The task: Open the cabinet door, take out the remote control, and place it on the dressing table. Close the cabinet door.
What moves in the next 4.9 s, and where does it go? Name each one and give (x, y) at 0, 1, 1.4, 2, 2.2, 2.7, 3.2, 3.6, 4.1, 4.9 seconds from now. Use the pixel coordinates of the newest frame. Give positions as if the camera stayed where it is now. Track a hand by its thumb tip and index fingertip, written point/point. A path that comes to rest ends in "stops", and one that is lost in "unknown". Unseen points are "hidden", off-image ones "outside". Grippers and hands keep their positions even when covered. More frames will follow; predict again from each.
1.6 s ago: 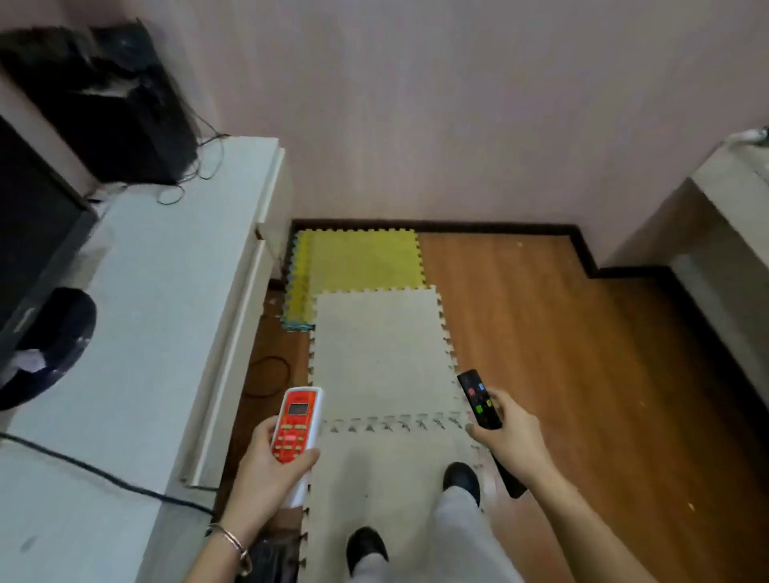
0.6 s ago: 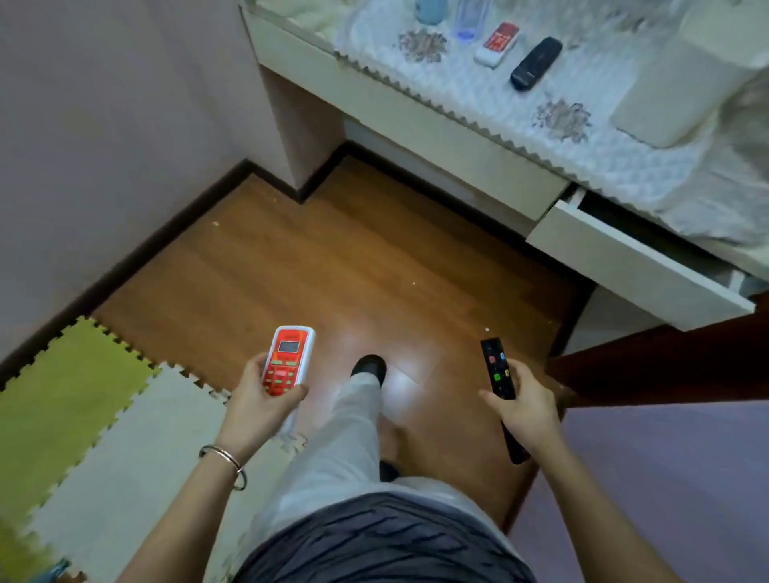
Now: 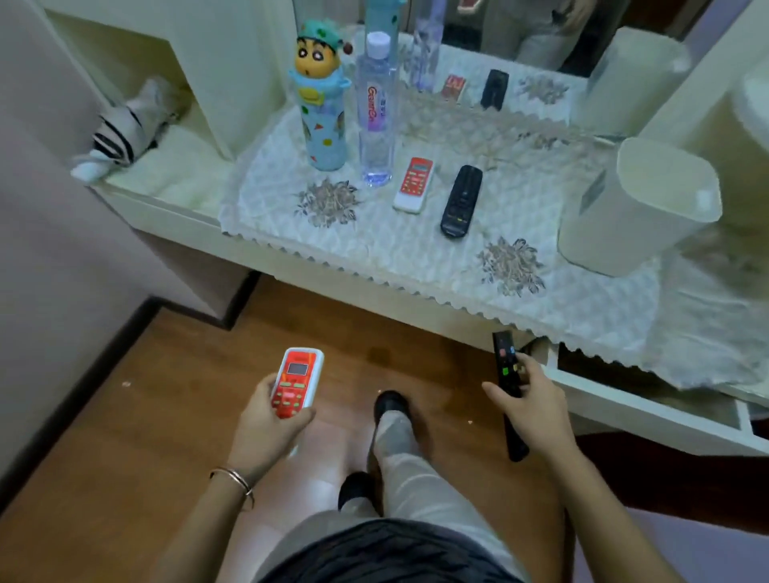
white remote with red face: (294, 389) (499, 198) (501, 204) (490, 205) (486, 203) (482, 205) (482, 205) hidden hidden hidden
slim black remote with colored buttons: (511, 391) (542, 223) (535, 217) (525, 223) (521, 220) (523, 222) (523, 222) hidden hidden hidden
left hand: (315, 408)/(290, 373) (517, 203)/(491, 200) (516, 215)/(495, 193) (495, 226)/(479, 220) (492, 226)/(474, 222) (504, 232)/(502, 241) (547, 372)/(548, 378) outside outside outside
right hand: (481, 382)/(508, 350) (524, 213)/(549, 217) (525, 213)/(544, 217) (517, 223)/(534, 225) (512, 218)/(531, 222) (550, 258)/(561, 261) (511, 513)/(515, 519) outside outside outside

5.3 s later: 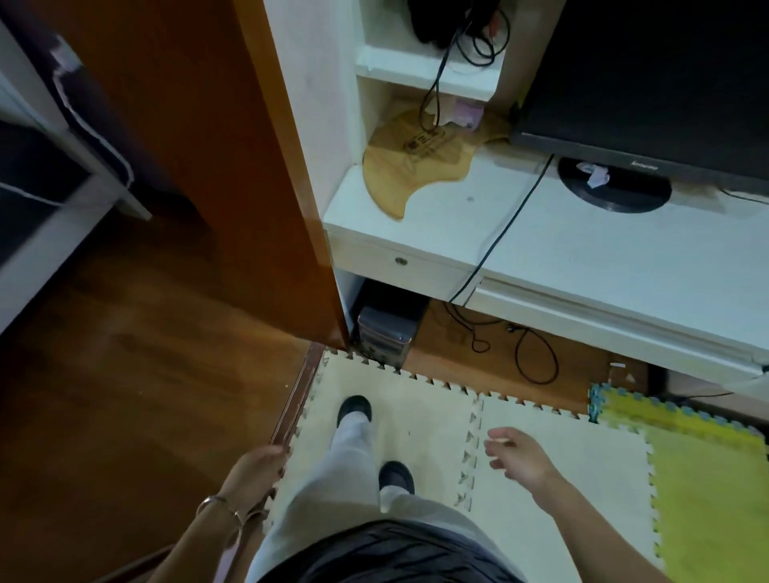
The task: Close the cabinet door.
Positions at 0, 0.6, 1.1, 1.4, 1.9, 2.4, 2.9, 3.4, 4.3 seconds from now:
right hand: (487, 443)/(486, 437) (456, 385)/(457, 383) (454, 70)/(444, 50) unknown

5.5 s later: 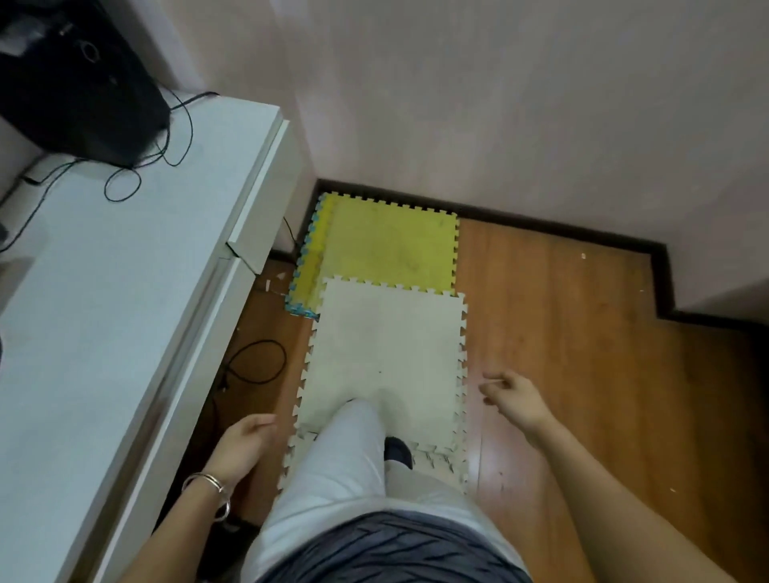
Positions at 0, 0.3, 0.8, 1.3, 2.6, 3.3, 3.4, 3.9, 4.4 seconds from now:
left hand: (273, 429)/(279, 420) (289, 357)/(295, 361) (312, 225)/(318, 225) (336, 179)/(338, 181) (336, 146)/(341, 155) unknown
right hand: (483, 388)/(483, 379) (484, 353)/(486, 353) (470, 234)/(469, 237) (440, 95)/(438, 102) (288, 44)/(290, 52) outside unknown

